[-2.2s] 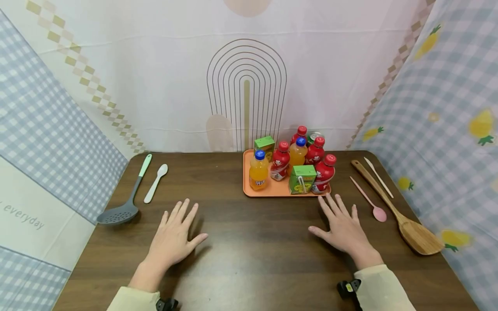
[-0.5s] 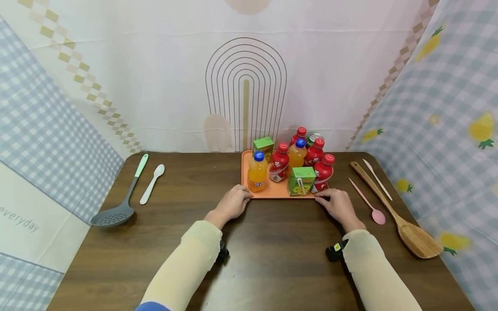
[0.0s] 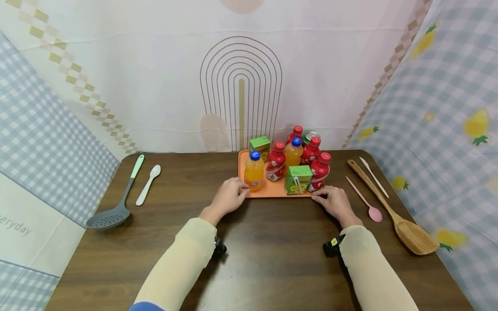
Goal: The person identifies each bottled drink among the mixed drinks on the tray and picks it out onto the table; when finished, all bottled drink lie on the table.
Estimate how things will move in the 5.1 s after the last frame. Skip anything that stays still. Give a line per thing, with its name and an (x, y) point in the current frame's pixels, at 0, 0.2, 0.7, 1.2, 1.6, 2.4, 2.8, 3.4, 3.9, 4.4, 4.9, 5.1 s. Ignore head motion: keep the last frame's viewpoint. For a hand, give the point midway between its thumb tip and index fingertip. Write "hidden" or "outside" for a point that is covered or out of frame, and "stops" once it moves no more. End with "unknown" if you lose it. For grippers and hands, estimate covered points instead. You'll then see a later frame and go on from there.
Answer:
orange soda bottle with blue cap: (254, 172) (254, 172) (255, 172) (254, 172) (242, 172) (196, 180) stops
left hand: (251, 189) (249, 170) (258, 159) (259, 163) (246, 162) (200, 170) (196, 171) (195, 172) (195, 173) (192, 168) (206, 159) (222, 159)

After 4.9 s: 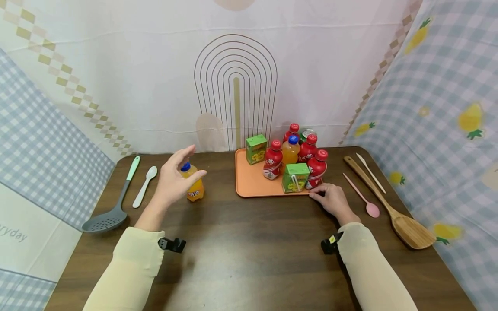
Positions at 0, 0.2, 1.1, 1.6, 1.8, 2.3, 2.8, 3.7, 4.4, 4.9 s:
red drink bottle with red cap: (273, 161) (273, 161) (273, 161) (273, 161) (273, 161) (273, 161) (272, 161) (246, 169) (226, 176) (218, 177)
left hand: (203, 159) (218, 159) (268, 147) (282, 143) (282, 143) (282, 143) (281, 144) (252, 151) (230, 158) (221, 161)

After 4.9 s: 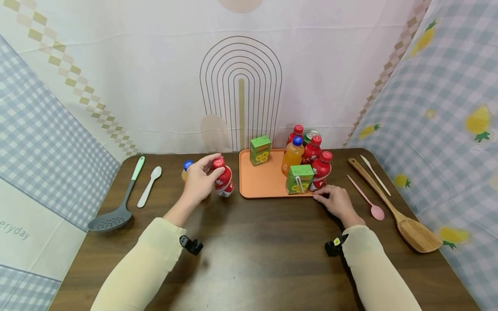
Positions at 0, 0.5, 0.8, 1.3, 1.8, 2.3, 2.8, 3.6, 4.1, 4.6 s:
left hand: (225, 161) (221, 164) (219, 164) (217, 164) (218, 164) (218, 163) (218, 163) (218, 159) (226, 149) (253, 145)

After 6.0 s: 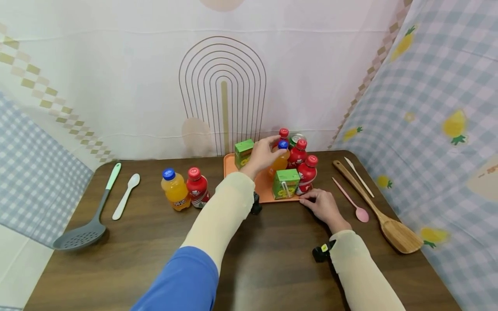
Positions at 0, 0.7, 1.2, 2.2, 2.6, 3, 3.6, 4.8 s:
orange soda bottle with blue cap: (280, 160) (279, 160) (275, 162) (260, 167) (254, 172) (249, 177) (243, 182) (241, 182)
left hand: (286, 143) (285, 145) (281, 146) (265, 150) (257, 155) (252, 160) (247, 167) (246, 172)

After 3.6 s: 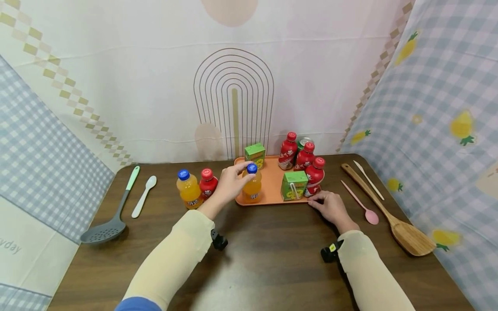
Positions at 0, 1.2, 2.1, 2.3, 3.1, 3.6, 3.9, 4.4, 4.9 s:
orange soda bottle with blue cap: (252, 183) (252, 183) (254, 182) (254, 183) (245, 196) (216, 217) (197, 218) (181, 213) (181, 212)
left hand: (257, 168) (255, 173) (257, 171) (258, 171) (247, 181) (216, 200) (197, 201) (182, 198) (184, 199)

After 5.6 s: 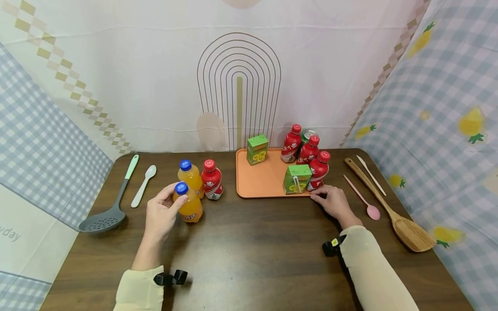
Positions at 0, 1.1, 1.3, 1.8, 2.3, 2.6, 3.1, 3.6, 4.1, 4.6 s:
left hand: (187, 189) (187, 188) (187, 188) (186, 187) (179, 175) (222, 172) (288, 157) (307, 143) (303, 123) (302, 126)

